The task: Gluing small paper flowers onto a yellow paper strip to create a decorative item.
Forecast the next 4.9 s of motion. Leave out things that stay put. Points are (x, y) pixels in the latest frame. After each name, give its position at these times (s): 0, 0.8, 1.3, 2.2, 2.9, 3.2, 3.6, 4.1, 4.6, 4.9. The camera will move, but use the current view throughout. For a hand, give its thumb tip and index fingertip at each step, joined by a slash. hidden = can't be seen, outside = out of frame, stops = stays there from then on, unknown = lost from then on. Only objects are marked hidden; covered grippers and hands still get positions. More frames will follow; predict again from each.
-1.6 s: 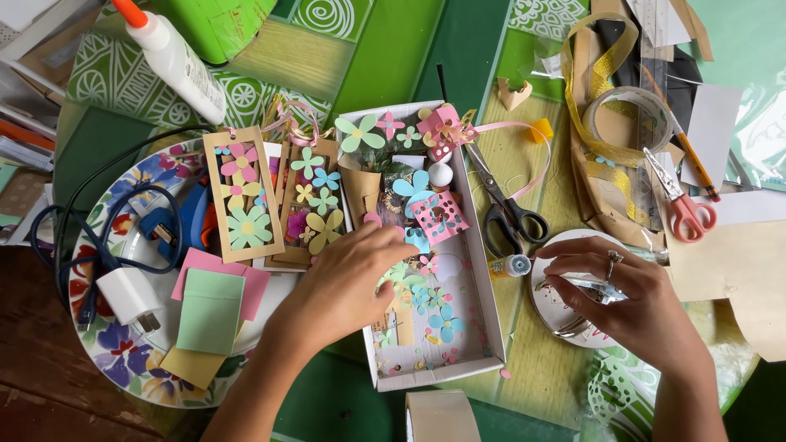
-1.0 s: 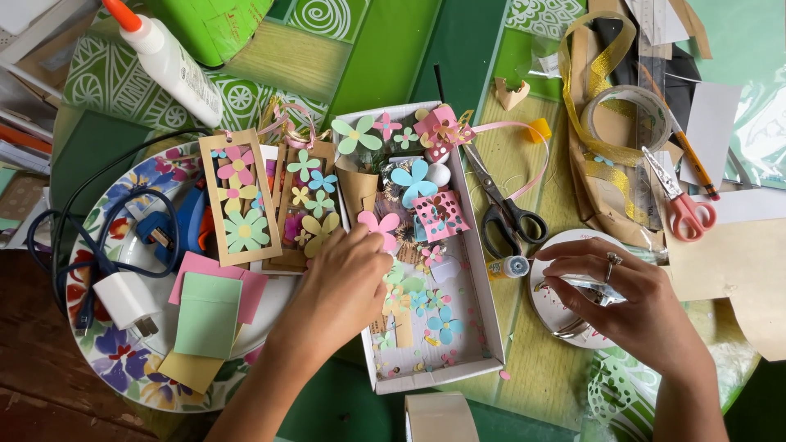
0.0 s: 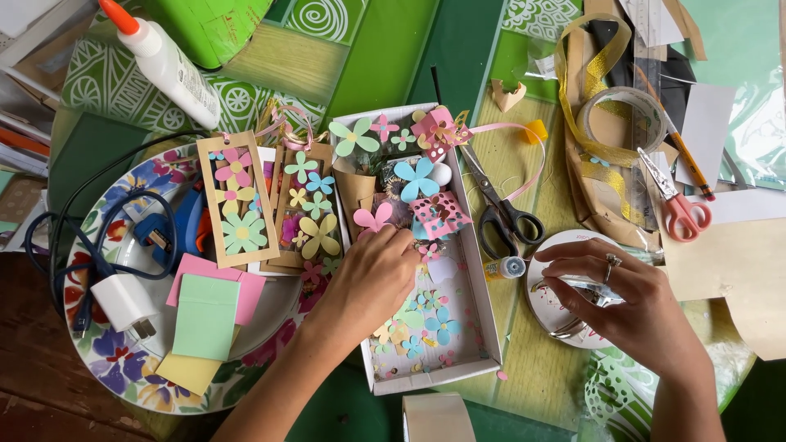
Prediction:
tiny yellow paper flower: hidden hidden (429, 271) (502, 319) (508, 318) (515, 319) (509, 321) (509, 328) (512, 329) (519, 329)
left hand: (404, 270)/(408, 264) (404, 267)/(404, 281) (421, 276)/(424, 283) (500, 336)/(494, 333) (503, 331)/(494, 328) (505, 341)/(495, 307) (504, 322)/(507, 322) (507, 334)/(509, 346) (506, 339)/(514, 347) (511, 336)/(517, 335)
right hand: (552, 289)/(542, 277) (552, 289)/(542, 275) (559, 313)/(552, 310) (543, 328)/(547, 320) (528, 341)/(524, 339) (530, 322)/(522, 321) (521, 328)/(517, 329) (518, 333)/(523, 322) (519, 328)/(536, 330) (519, 339)/(532, 333)

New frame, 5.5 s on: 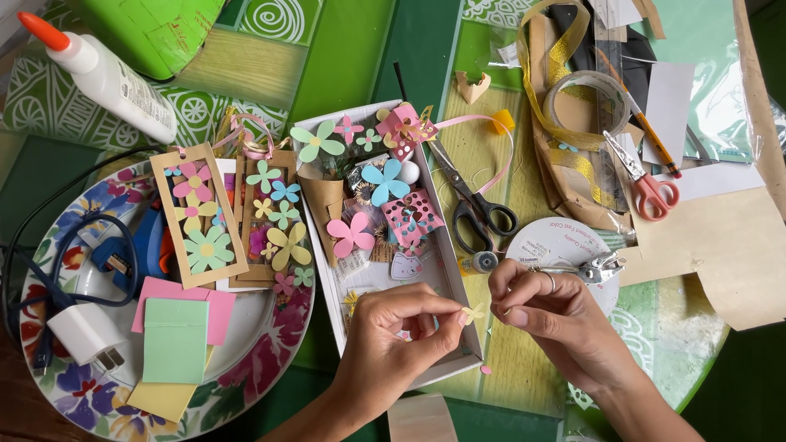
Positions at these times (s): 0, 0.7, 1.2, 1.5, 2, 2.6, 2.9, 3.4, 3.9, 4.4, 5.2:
tiny yellow paper flower: (473, 313) (479, 322) (479, 321) (484, 326) (483, 338) (482, 329) (482, 334) (486, 334) (485, 332) (493, 323) hidden
left hand: (464, 319)/(468, 323) (471, 325)/(476, 333) (470, 327)/(477, 335) (473, 330)/(478, 337) (477, 345)/(484, 348) (477, 339)/(481, 342) (472, 339)/(476, 345) (487, 342)/(490, 342) (479, 339)/(477, 343) (468, 336)/(489, 335) (410, 266)/(406, 263)
right hand: (506, 316)/(510, 320) (575, 401)/(571, 403) (540, 354)/(541, 351) (540, 351)/(545, 347) (491, 354)/(499, 345) (492, 343)/(491, 335) (530, 327)/(525, 306) (499, 341)/(503, 290) (502, 335)/(502, 283) (516, 328)/(525, 280) (504, 304)/(510, 284)

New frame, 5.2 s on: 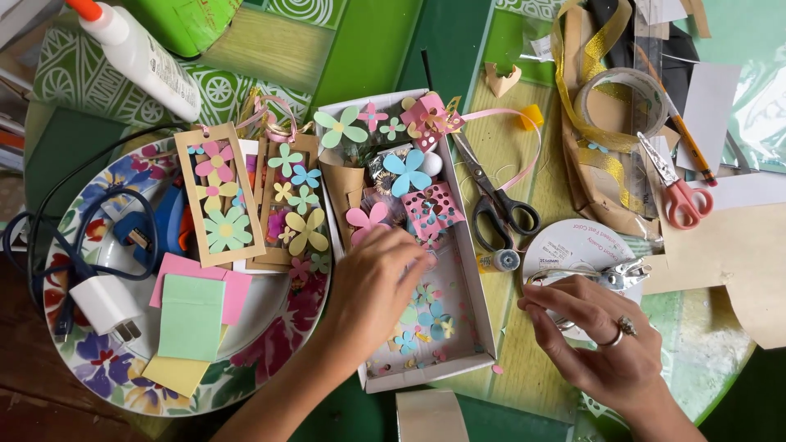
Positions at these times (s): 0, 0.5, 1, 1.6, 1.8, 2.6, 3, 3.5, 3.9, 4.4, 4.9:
white cardboard craft box: (407, 242) (407, 218) (407, 218) (407, 217) (407, 219) (406, 218) (412, 247) stops
yellow sunflower cutout: hidden hidden hidden hidden hidden hidden hidden hidden (377, 320) (410, 306) (410, 313)
pink hole-punched paper square: (432, 209) (427, 201) (445, 171) (450, 198) (451, 198) (444, 212) (448, 243) (450, 211) stops
left hand: (428, 264)/(424, 261) (392, 254)/(406, 230) (398, 253)/(418, 216) (384, 247)/(410, 200) (396, 259)/(419, 229) (384, 272)/(395, 258) (392, 289)/(410, 286) (379, 268)/(409, 219) (379, 334)/(387, 300) (413, 325)/(427, 292) (399, 316)/(413, 313)
right hand: (527, 312)/(535, 292) (529, 311)/(518, 299) (522, 313)/(510, 298) (523, 314)/(509, 297) (524, 315)/(507, 300) (517, 318)/(502, 298) stops

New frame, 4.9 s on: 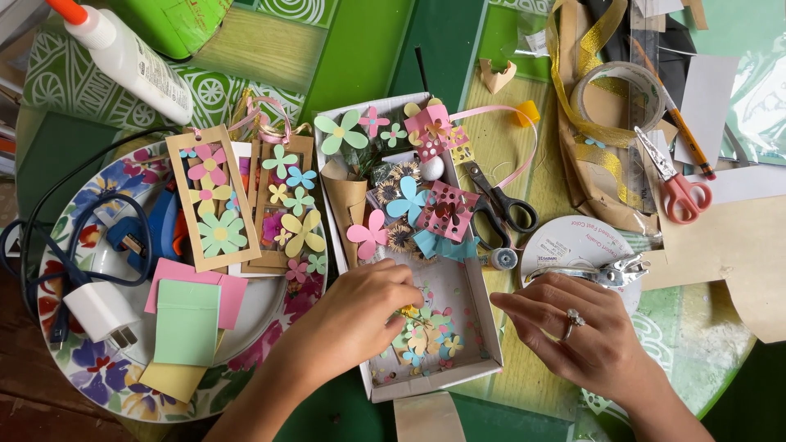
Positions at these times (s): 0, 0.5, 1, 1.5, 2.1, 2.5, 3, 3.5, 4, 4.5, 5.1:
tiny pale green paper flower: hidden hidden hidden hidden hidden (397, 319) (420, 278) (414, 275) (414, 278) (414, 286) hidden
tan scalloped paper flower: hidden hidden (422, 335) (422, 335) (422, 335) (421, 337) (420, 339) (433, 325) (448, 311) (462, 296) (465, 291)
yellow sunflower cutout: (409, 312) (415, 306) (409, 269) (403, 232) stops
yellow glue stick: (502, 258) (502, 258) (502, 258) (502, 258) (502, 258) (502, 258) (502, 258) (491, 230) (477, 236) stops
left hand: (397, 315)/(412, 313) (410, 316)/(420, 306) (385, 223)/(373, 173) (402, 309)/(395, 328) (339, 326)/(362, 352) (419, 322)/(414, 331) (419, 276)/(419, 279) (409, 274)/(410, 281) (407, 273)/(410, 280) (409, 286)/(419, 284) (386, 313)/(392, 332)
right hand: (514, 317)/(497, 297) (517, 316)/(501, 298) (514, 315)/(499, 298) (511, 319)/(497, 296) (513, 319)/(498, 296) (506, 320)/(488, 300) (447, 366)/(422, 368) (438, 328)/(430, 303) (448, 311)/(452, 305) (478, 297)/(477, 286) (482, 294)/(478, 281)

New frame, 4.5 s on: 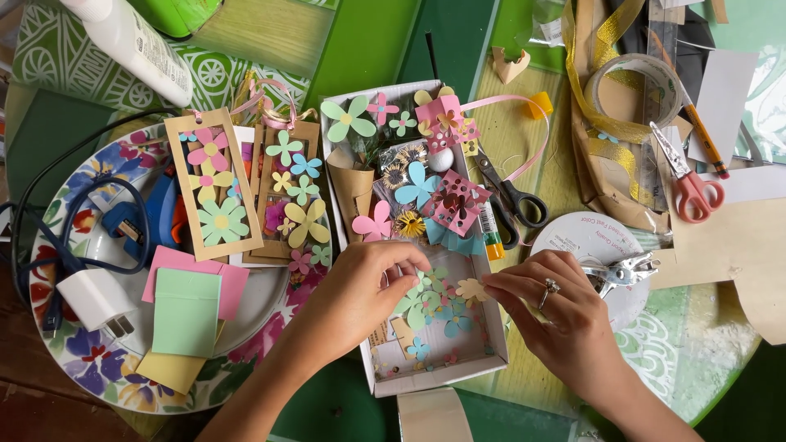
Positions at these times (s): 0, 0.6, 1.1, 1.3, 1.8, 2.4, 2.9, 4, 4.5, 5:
tiny pale green paper flower: (421, 280) hidden hidden hidden hidden (415, 283) (423, 276) hidden hidden (440, 286)
tan scalloped paper flower: (472, 291) (474, 286) (478, 284) (480, 287) (428, 350) stops
left hand: (416, 280)/(426, 277) (391, 306)/(396, 325) (392, 309)/(403, 305) (390, 289)/(403, 288) (393, 284)/(418, 268) (405, 278)/(425, 273) (416, 277)/(428, 258) (398, 308)/(434, 292) (399, 316)/(430, 307) (397, 292)/(426, 290)
right hand: (488, 292)/(487, 281) (492, 289)/(489, 276) (498, 285)/(495, 272) (500, 288)/(496, 274) (462, 310)/(452, 296) (455, 320)/(451, 319) (444, 313)/(454, 311) (459, 309)/(466, 305) (459, 311)/(474, 314) (469, 312)/(490, 327)

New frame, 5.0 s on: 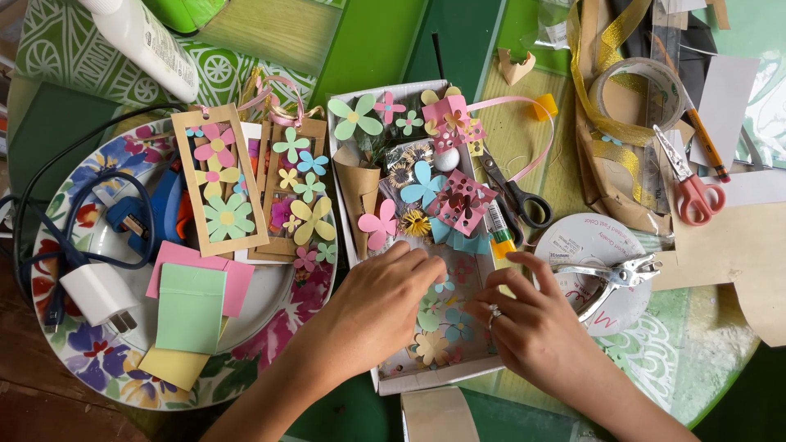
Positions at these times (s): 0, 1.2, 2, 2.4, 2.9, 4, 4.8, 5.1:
tiny pale green paper flower: (443, 284) (443, 291) (435, 286) (432, 273) (430, 271) (433, 272) (422, 257) (411, 242)
left hand: (401, 289)/(430, 287) (433, 287)/(454, 282) (428, 284)/(449, 272) (427, 269)/(440, 262) (423, 266)/(437, 261) (426, 267)/(438, 265) (415, 260)/(431, 246) (404, 240)/(419, 232)
right hand: (473, 309)/(493, 325) (480, 303)/(467, 279) (487, 296)/(484, 288) (485, 329)/(486, 324) (476, 327)/(498, 337) (410, 375)/(411, 368) (433, 342)/(425, 342) (455, 334)/(442, 328)

